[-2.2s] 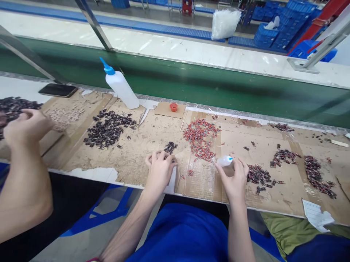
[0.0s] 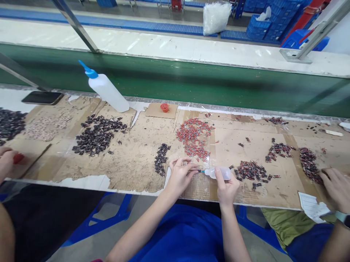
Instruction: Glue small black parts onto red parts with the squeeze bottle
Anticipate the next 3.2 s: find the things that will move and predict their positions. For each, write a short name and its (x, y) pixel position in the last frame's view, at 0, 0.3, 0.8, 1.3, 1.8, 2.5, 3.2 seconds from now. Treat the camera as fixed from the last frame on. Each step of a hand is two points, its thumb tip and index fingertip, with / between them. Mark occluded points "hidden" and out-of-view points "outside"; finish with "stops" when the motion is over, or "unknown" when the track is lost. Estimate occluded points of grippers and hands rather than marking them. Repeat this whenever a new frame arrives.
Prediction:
small squeeze bottle with blue tip: (219, 173) (221, 174) (222, 165) stops
small red part: hidden hidden hidden (211, 180) (208, 176) (204, 174) (204, 174)
left hand: (196, 170)/(199, 169) (196, 171)/(199, 170) (195, 158)/(198, 161) (209, 176)/(209, 180) (194, 170)/(198, 169) (199, 175)/(204, 175) (201, 176)/(204, 176)
right hand: (216, 168)/(214, 172) (219, 168)/(218, 172) (216, 166)/(231, 166) (211, 183)/(211, 176) (209, 178)/(206, 175) (205, 176)/(202, 173) (204, 179)/(202, 172)

